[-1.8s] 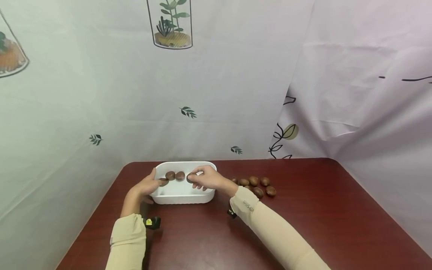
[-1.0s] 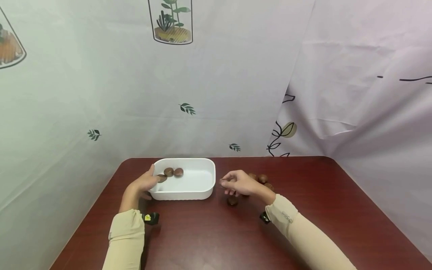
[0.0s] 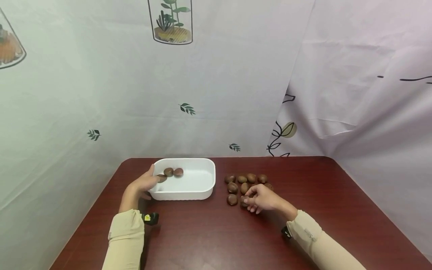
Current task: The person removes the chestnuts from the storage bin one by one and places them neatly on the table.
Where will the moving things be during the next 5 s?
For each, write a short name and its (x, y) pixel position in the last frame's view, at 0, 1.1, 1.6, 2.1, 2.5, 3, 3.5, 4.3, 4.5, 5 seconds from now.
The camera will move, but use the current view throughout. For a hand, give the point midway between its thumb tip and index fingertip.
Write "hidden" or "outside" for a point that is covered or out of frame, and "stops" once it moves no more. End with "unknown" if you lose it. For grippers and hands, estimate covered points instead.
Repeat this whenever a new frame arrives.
brown chestnut: (178, 173) (178, 173) (178, 173) (178, 173) (176, 175) (174, 177) (171, 176) (186, 181) (200, 182) (233, 185)
right hand: (242, 202) (223, 184) (187, 175) (174, 172) (168, 174) (165, 178) (166, 177) (181, 182) (197, 182) (231, 186)

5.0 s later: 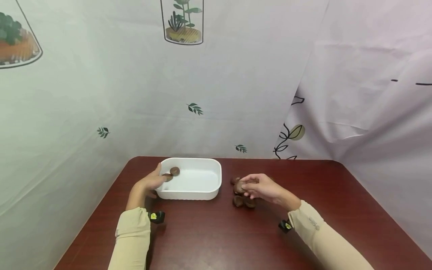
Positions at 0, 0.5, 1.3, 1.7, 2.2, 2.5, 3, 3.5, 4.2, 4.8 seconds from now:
brown chestnut: (241, 187) (260, 197) (261, 202) stops
brown chestnut: (175, 171) (175, 171) (175, 171) (175, 171) (175, 171) (175, 171) (175, 171) (166, 174) hidden hidden
brown chestnut: (168, 177) (168, 177) (168, 177) (168, 177) (168, 177) (168, 177) (168, 177) (168, 177) (169, 187) (171, 188)
right hand: (238, 187) (259, 198) (264, 202) (249, 186) (194, 182) (177, 174) (172, 170) (164, 174) (156, 185) (157, 187)

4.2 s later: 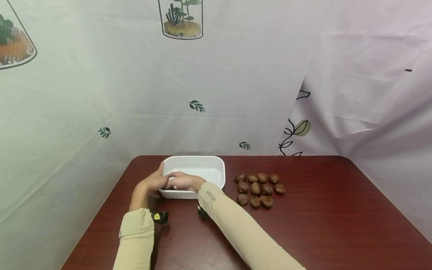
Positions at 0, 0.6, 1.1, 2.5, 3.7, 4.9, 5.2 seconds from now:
brown chestnut: (171, 187) (173, 188) (179, 186) (268, 197) (282, 202) stops
right hand: (159, 185) (160, 186) (167, 181) (267, 197) (274, 188) (169, 184) (164, 184)

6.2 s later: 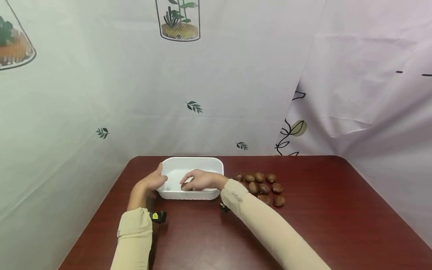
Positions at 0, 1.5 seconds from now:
brown chestnut: (187, 187) (292, 198)
right hand: (177, 190) (291, 198)

